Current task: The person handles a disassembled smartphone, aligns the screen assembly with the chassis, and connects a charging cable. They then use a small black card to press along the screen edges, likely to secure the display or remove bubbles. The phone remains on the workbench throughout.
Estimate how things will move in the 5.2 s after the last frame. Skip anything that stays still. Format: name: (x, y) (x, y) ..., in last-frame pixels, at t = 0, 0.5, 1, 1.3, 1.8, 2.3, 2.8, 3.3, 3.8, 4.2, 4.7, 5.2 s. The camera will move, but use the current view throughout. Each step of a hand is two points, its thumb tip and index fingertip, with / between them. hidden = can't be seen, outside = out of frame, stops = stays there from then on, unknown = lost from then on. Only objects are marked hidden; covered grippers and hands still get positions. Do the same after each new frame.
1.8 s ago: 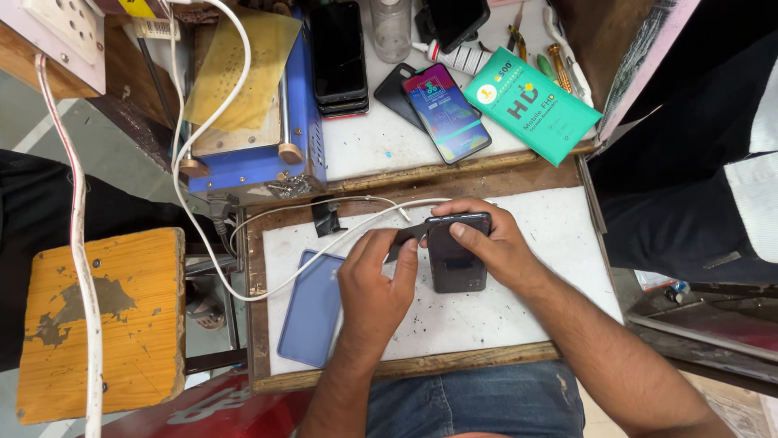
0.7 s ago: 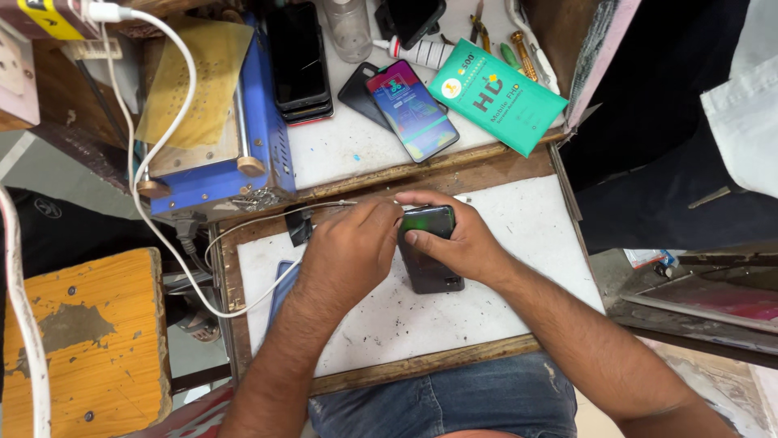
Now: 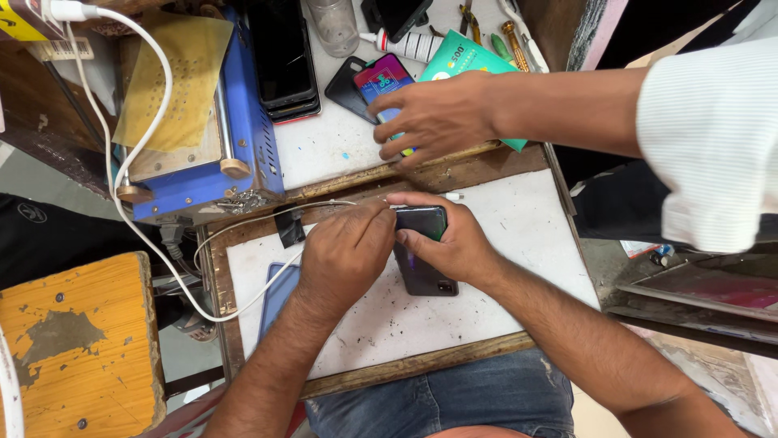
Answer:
small black card: hidden hidden hidden hidden hidden hidden (359, 240) (375, 247) (370, 252) (367, 256) (362, 260) (353, 274)
left hand: (388, 223)/(386, 211) (398, 227)/(399, 212) (420, 225)/(420, 213) (425, 223)/(425, 214) (433, 222)/(428, 223) (389, 221)/(390, 217) (369, 232)/(365, 215) (391, 226)/(391, 220) (391, 228)/(389, 222) (387, 233)/(382, 228) (378, 251)/(364, 242) (375, 260)/(366, 254)
right hand: (399, 238)/(391, 199) (405, 241)/(395, 192) (404, 243)/(402, 179) (408, 244)/(408, 172) (412, 241)/(409, 166) (401, 236)/(407, 170) (417, 222)/(407, 194) (424, 229)/(415, 208) (412, 240)/(414, 211) (416, 242)/(416, 217) (439, 230)/(415, 219) (457, 210)/(414, 221)

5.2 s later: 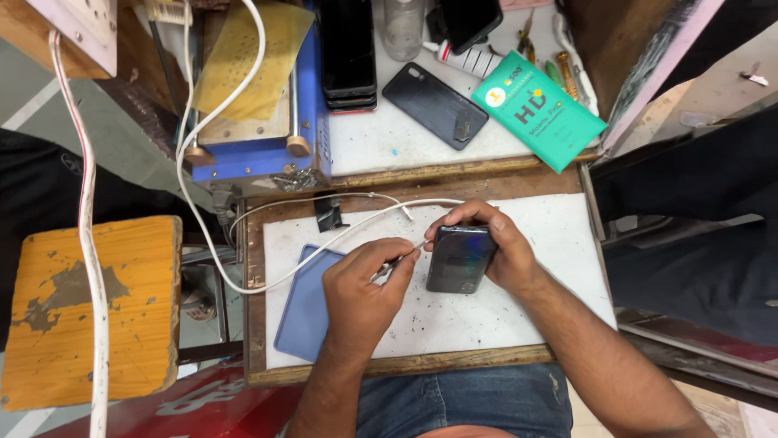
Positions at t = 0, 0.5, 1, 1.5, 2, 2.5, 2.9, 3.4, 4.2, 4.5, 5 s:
dark smartphone with iridescent back: (459, 259) (459, 258) (459, 257) (459, 260) (472, 249) (469, 251) (470, 250) (471, 251) (475, 255) (452, 269) (451, 281)
small black card: (391, 264) hidden hidden hidden hidden hidden hidden hidden (384, 257) (360, 294) (341, 295)
left hand: (413, 254)/(407, 246) (418, 243)/(419, 230) (429, 229)/(428, 222) (432, 229)/(431, 225) (394, 247)/(391, 236) (441, 226)/(442, 215) (441, 222)/(440, 213) (442, 218)/(444, 213) (397, 250)/(392, 241) (370, 290)/(358, 284) (328, 285)/(311, 261)
right hand: (497, 217)/(451, 224) (489, 219)/(445, 224) (490, 217)/(442, 218) (483, 227)/(444, 221) (505, 206)/(464, 207) (499, 216)/(452, 211) (457, 237)/(449, 211) (452, 242)/(449, 211) (462, 241)/(454, 210) (449, 287)/(429, 259) (461, 291)/(447, 249)

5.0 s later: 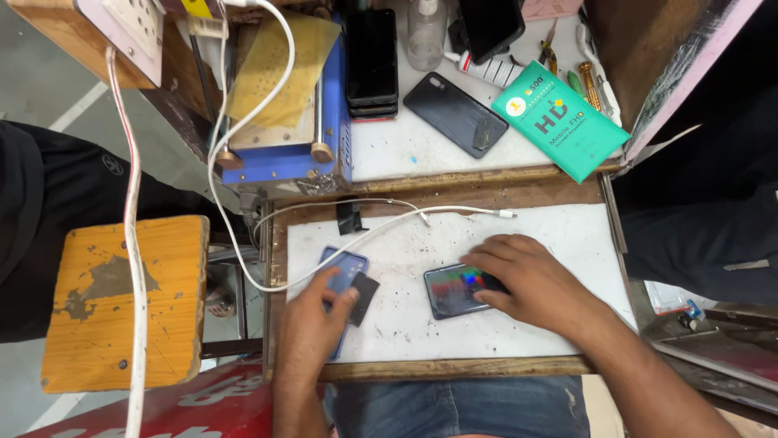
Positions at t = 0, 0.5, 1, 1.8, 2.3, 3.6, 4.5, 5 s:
small metal razor blade: hidden hidden hidden hidden (309, 197) hidden (443, 277) (438, 268)
left hand: (346, 289)/(330, 264) (329, 192)/(318, 186) (299, 213)/(293, 208) (300, 196)/(296, 194) (323, 188)/(312, 197) (438, 282)/(445, 272) (438, 281)/(440, 273) (449, 287)/(445, 275)
right hand: (477, 299)/(464, 257) (490, 323)/(470, 258) (489, 322)/(468, 262) (482, 288)/(475, 260) (481, 288)/(474, 259) (478, 297)/(470, 268) (477, 298)/(489, 284) (478, 294)/(488, 283)

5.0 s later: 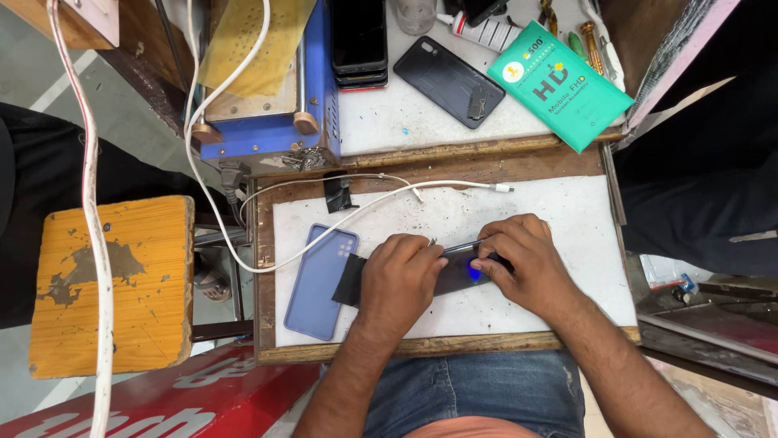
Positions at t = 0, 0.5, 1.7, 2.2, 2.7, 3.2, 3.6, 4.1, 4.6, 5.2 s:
small metal razor blade: (432, 243) hidden hidden (441, 254) (439, 256) (437, 259) (436, 262) (406, 256) (420, 241) (424, 238)
left hand: (443, 264)/(439, 251) (300, 163)/(285, 159) (431, 268)/(440, 254) (427, 263)/(435, 252) (427, 270)/(437, 255) (426, 265)/(432, 255) (428, 265)/(432, 255) (405, 261)/(401, 255) (423, 248)/(417, 239) (425, 246)/(419, 236)
right hand: (473, 270)/(484, 258) (467, 277)/(463, 238) (458, 278)/(456, 248) (457, 275)/(456, 249) (456, 277)/(456, 251) (457, 278)/(456, 253) (457, 279)/(458, 254) (465, 251)/(478, 227) (463, 274)/(476, 235) (462, 279)/(475, 239)

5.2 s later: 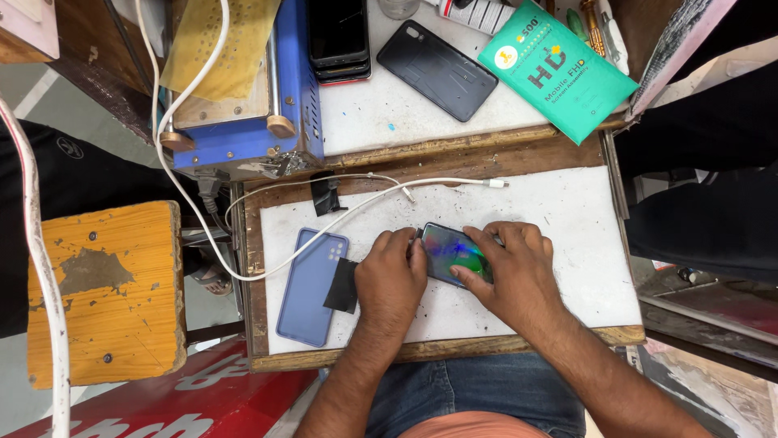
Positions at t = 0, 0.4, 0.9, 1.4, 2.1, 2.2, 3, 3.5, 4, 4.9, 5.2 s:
dark smartphone with iridescent back: (458, 257) (459, 254) (460, 251) (457, 249) (456, 253) (453, 251) (452, 253) (454, 261) (463, 262) (496, 239) (490, 238)
small black card: (342, 286) (342, 286) (342, 286) (342, 286) (342, 286) (342, 286) (342, 286) (342, 286) (342, 286) (351, 275) (342, 262)
left hand: (418, 243)/(412, 232) (421, 244)/(418, 243) (422, 236)/(418, 236) (423, 234)/(421, 232) (417, 251)/(417, 240) (419, 251)/(417, 237) (430, 251)/(432, 232) (437, 254)/(443, 232) (451, 252)/(453, 237) (362, 271)/(328, 243) (346, 255)/(335, 243)
right hand: (458, 275)/(470, 233) (454, 282)/(470, 232) (449, 284)/(472, 230) (451, 286)/(473, 229) (460, 273)/(453, 230) (460, 269)/(454, 228) (459, 256)/(449, 217) (433, 287)/(453, 238) (442, 267)/(470, 237) (468, 246)/(519, 218) (462, 256)/(513, 217)

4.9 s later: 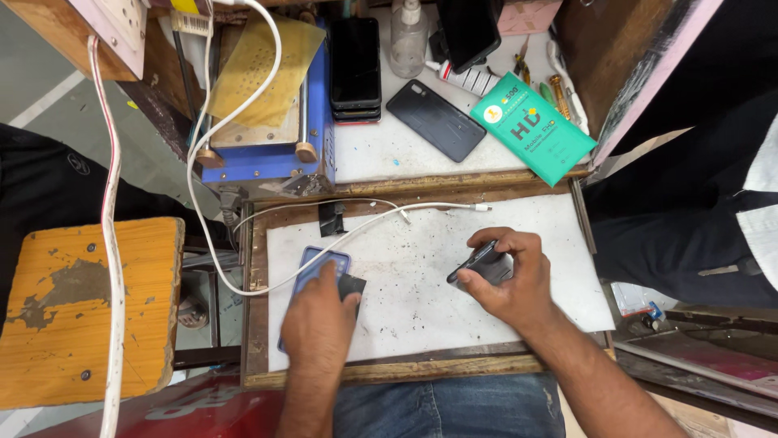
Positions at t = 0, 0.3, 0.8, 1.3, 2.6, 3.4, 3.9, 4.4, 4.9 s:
dark smartphone with iridescent back: (483, 264) (478, 262) (467, 269) (462, 267) (442, 294) stops
small black card: (351, 292) (345, 279) (447, 244) (451, 242) (412, 265) (405, 263) (387, 272) (385, 281) (385, 290)
left hand: (356, 295)/(326, 267) (343, 278)/(332, 268) (442, 260)/(430, 248) (444, 255)/(440, 241) (410, 276)/(401, 277) (409, 274)/(403, 273) (398, 285)/(389, 281) (400, 290)/(396, 282) (401, 292)/(397, 288)
right hand: (458, 270)/(503, 245) (453, 279)/(498, 244) (444, 286)/(479, 248) (440, 282)/(469, 239) (446, 293)/(448, 271) (450, 302)/(455, 273) stops

